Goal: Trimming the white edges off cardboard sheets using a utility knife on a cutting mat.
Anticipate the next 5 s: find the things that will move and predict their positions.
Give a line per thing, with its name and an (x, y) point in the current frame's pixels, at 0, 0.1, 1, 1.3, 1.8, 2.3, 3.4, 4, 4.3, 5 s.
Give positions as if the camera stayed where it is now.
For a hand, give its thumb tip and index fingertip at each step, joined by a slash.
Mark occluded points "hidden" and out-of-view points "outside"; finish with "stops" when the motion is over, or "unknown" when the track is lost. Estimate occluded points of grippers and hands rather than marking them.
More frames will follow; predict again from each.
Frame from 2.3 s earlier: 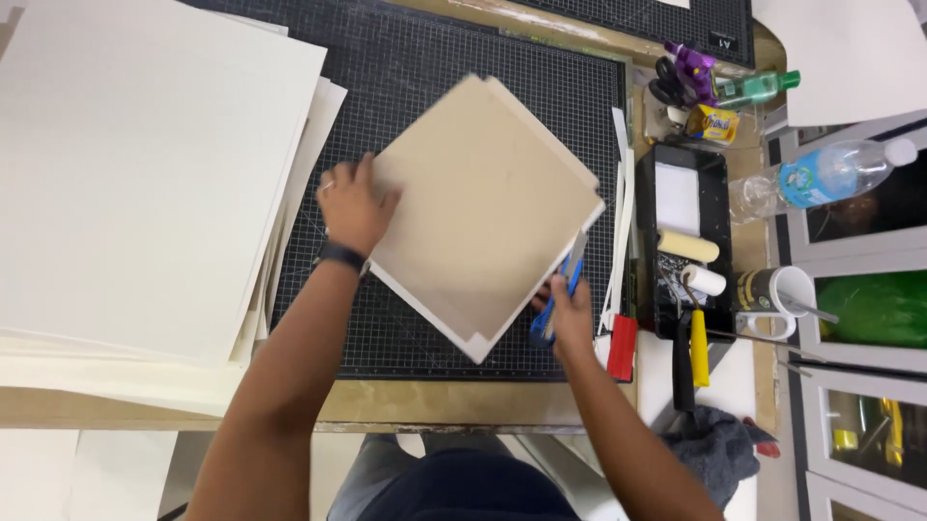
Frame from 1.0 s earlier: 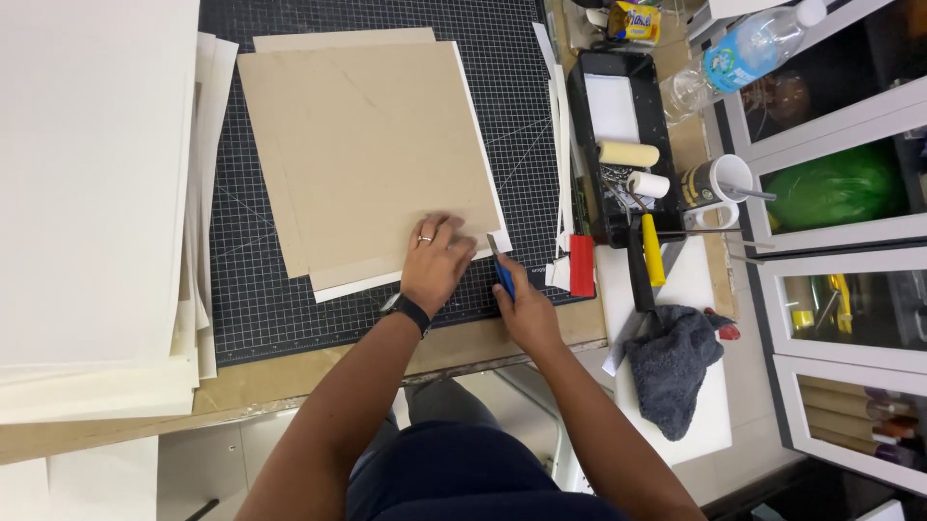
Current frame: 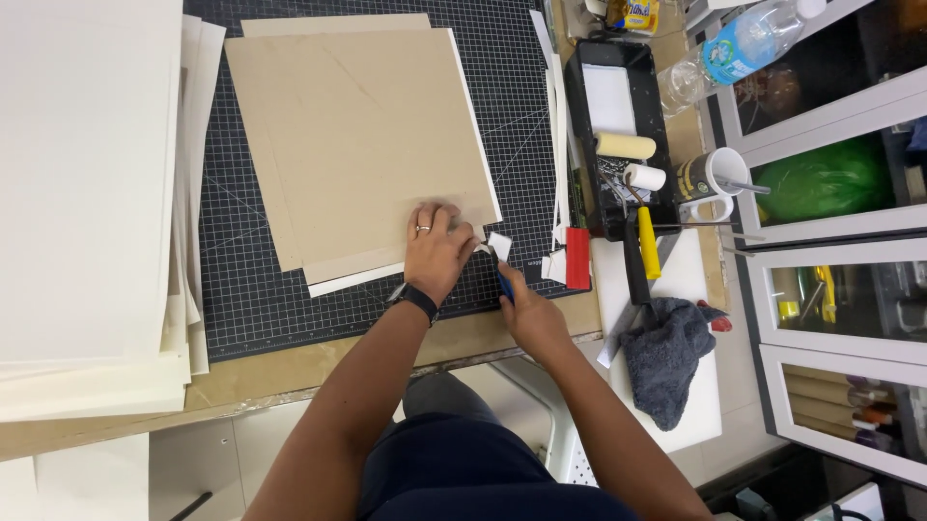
blue utility knife: (503, 281) (503, 283) (555, 271) (530, 202) (475, 64) (463, 55) (480, 129) (498, 196) (508, 231) (508, 233)
white paper strip with square end: (388, 272) (388, 272) (480, 246) (479, 238) stops
left hand: (478, 240)/(465, 234) (477, 240)/(464, 235) (462, 216)/(468, 206) (472, 162)/(467, 139) (463, 131)/(458, 108) (462, 131)/(453, 115) (463, 132)/(452, 119) (463, 132)/(452, 119) (462, 133)/(452, 120) (489, 203)/(474, 174)
right hand: (504, 301)/(502, 269) (507, 308)/(503, 275) (548, 293)/(556, 259) (523, 220)/(533, 196) (475, 84)/(479, 55) (465, 70)/(463, 43) (484, 147)/(480, 122) (502, 218)/(501, 193) (513, 254)/(512, 230) (512, 257)/(511, 229)

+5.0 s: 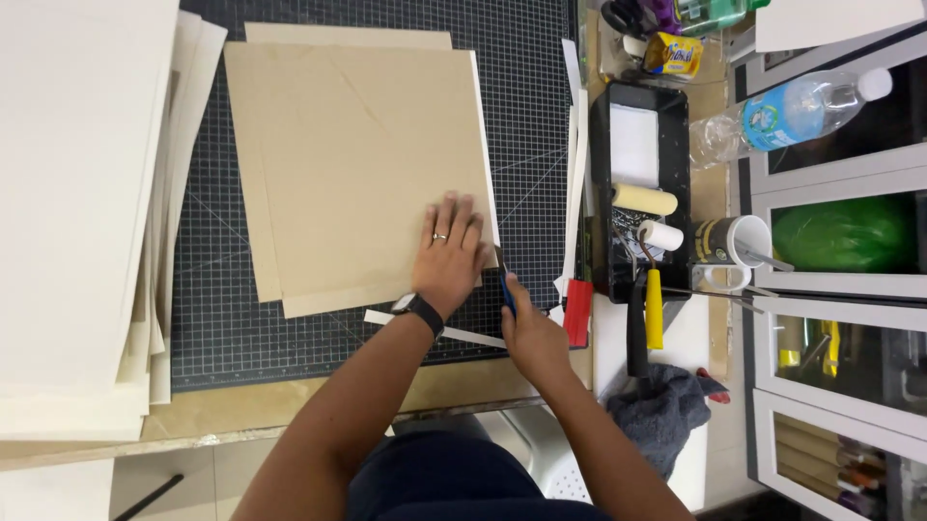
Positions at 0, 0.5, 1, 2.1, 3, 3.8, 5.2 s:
blue utility knife: (505, 285) (523, 326) (561, 284) (583, 194) (539, 217) (300, 282) (264, 267)
squarish brown cardboard sheet with white backing: (365, 168) (365, 168) (365, 168) (367, 176) (357, 208) hidden hidden
rectangular brown cardboard sheet with wide white border: (72, 188) (72, 188) (72, 188) (72, 188) (72, 188) (72, 188) (18, 184)
white paper strip with square end: (456, 334) (456, 334) (454, 378) (545, 158) stops
thin straight white paper strip: (485, 148) (506, 179) (526, 165) (521, 157) stops
left hand: (490, 248)/(478, 216) (487, 251)/(476, 224) (459, 379)/(463, 357) (285, 237)/(247, 211) (280, 231)/(273, 211) unknown
right hand: (507, 312)/(510, 281) (519, 347)/(521, 312) (550, 301)/(574, 268) (572, 214)/(598, 208) (501, 228)/(518, 230) (263, 291)/(283, 298) (222, 297)/(255, 272)

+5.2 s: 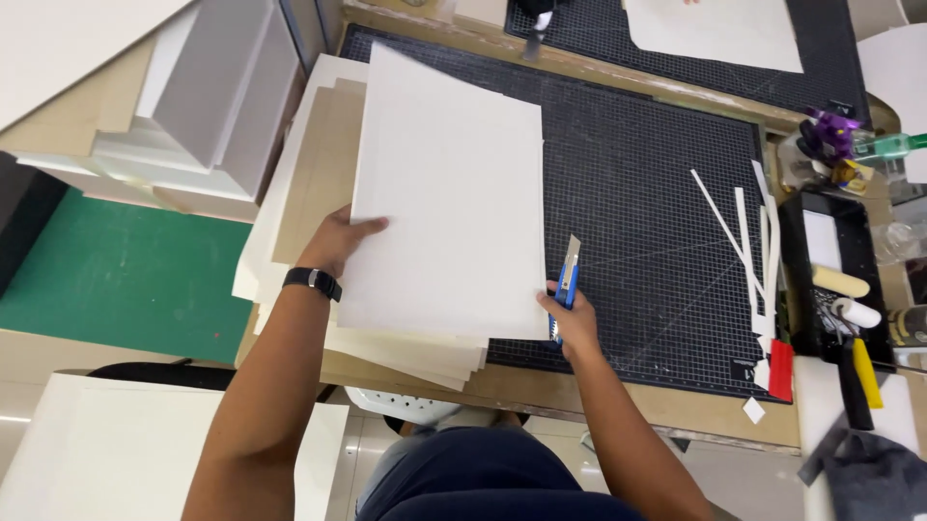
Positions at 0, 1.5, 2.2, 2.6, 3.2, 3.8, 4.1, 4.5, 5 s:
blue utility knife: (566, 281) (752, 327) (735, 213) (769, 203) (773, 288) (724, 225) (719, 221) stops
rectangular brown cardboard sheet with wide white border: (446, 210) (612, 242) (602, 243) stops
white paper strip with square end: (746, 258) (746, 258) (746, 258) (748, 203) (759, 235) stops
thin straight white paper strip: (727, 233) (727, 233) (707, 177) (739, 231) (757, 231) (791, 232) hidden hidden hidden
left hand: (391, 223)/(378, 207) (603, 336)/(613, 301) (692, 259)/(686, 235) (686, 263)/(686, 239) (688, 260)/(685, 236) stops
right hand: (538, 296)/(552, 286) (744, 335)/(756, 319) (726, 225)/(736, 197) (763, 216)/(778, 192) (774, 298)/(777, 276) (722, 242)/(730, 218) (717, 238)/(726, 212) stops

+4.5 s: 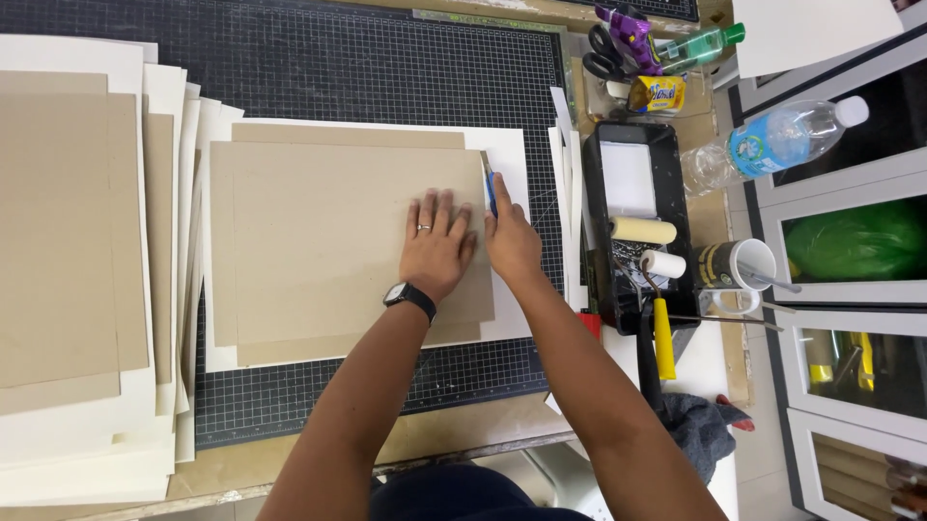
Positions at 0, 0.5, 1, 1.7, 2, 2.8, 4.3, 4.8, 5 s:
blue utility knife: (491, 190) (490, 187) (488, 188) (490, 221) (495, 256) (502, 337) (493, 371) stops
right hand: (489, 213)/(498, 175) (490, 211)/(498, 173) (488, 212)/(494, 175) (489, 247)/(496, 209) (494, 283)/(499, 243) (501, 370)/(510, 329) (489, 401)/(502, 359) stops

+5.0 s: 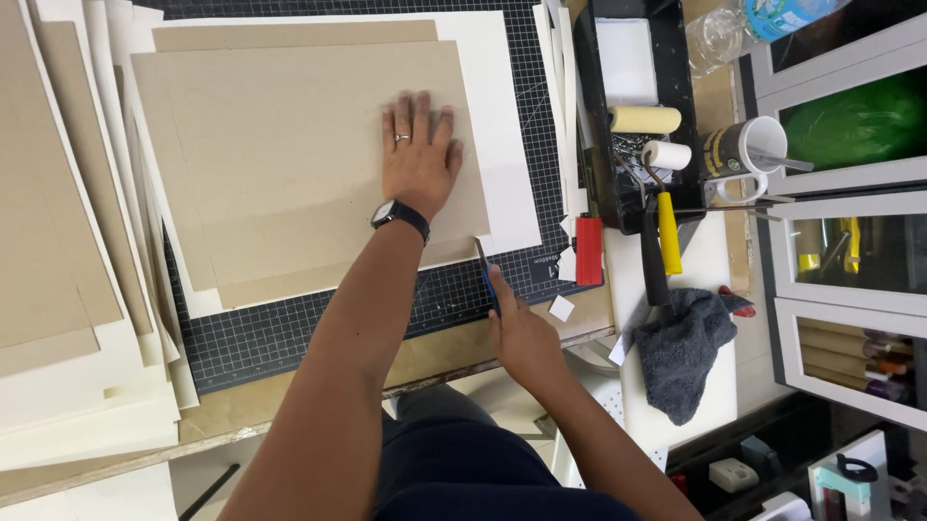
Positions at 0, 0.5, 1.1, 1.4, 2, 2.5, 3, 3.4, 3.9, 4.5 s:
blue utility knife: (488, 281) (494, 307) (499, 223) (478, 179) (476, 71) (420, 303) (422, 315) (417, 307) (410, 295) (424, 312)
rectangular brown cardboard sheet with wide white border: (327, 159) (327, 159) (329, 158) (323, 166) (364, 132) (380, 124) stops
left hand: (457, 142)/(449, 109) (457, 143)/(447, 110) (294, 281)/(252, 260) (253, 286)/(193, 271) (350, 305)/(308, 274) (353, 243)/(343, 206) (366, 241)/(353, 201) stops
right hand: (490, 314)/(495, 268) (496, 346)/(502, 300) (492, 252)/(509, 204) (470, 210)/(487, 160) (473, 99)/(479, 42) (428, 330)/(417, 281) (433, 339)/(417, 295) (433, 338)/(416, 293) (437, 335)/(413, 290) (453, 354)/(428, 309)

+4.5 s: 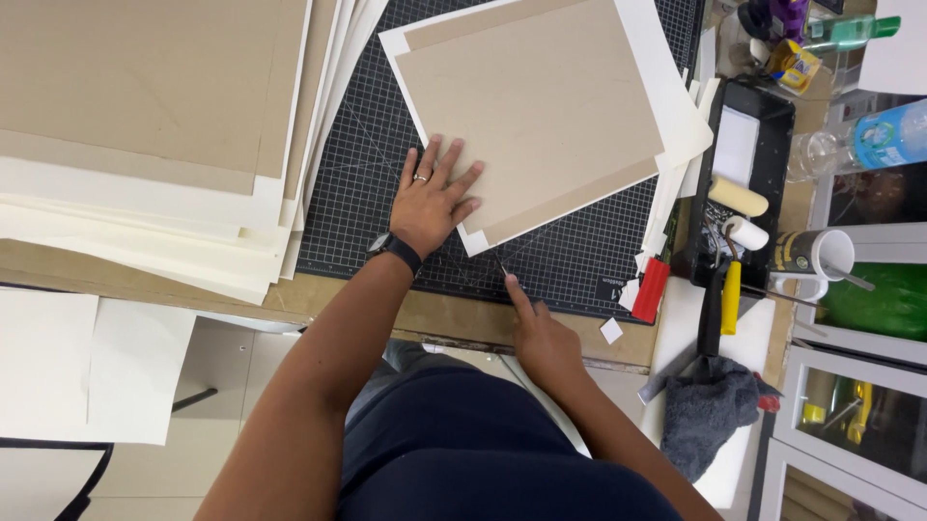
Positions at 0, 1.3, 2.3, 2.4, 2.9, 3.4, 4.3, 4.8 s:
blue utility knife: (508, 276) (612, 201) (573, 285) (573, 285) (574, 285) (571, 282) (586, 310) (644, 264)
rectangular brown cardboard sheet with wide white border: (533, 110) (501, 126) (484, 108) stops
left hand: (481, 202)/(482, 165) (412, 215)/(387, 176) (552, 252)/(557, 233) (552, 252)/(556, 232) (552, 251)/(556, 233) (554, 250)/(556, 232) (552, 250)/(555, 230) (566, 183)/(568, 159)
right hand: (521, 322)/(513, 276) (593, 207)/(600, 205) (563, 306)/(584, 268) (563, 304)/(584, 267) (563, 304)/(583, 267) (563, 303)/(578, 265) (575, 329)/(595, 290) (626, 276)/(657, 233)

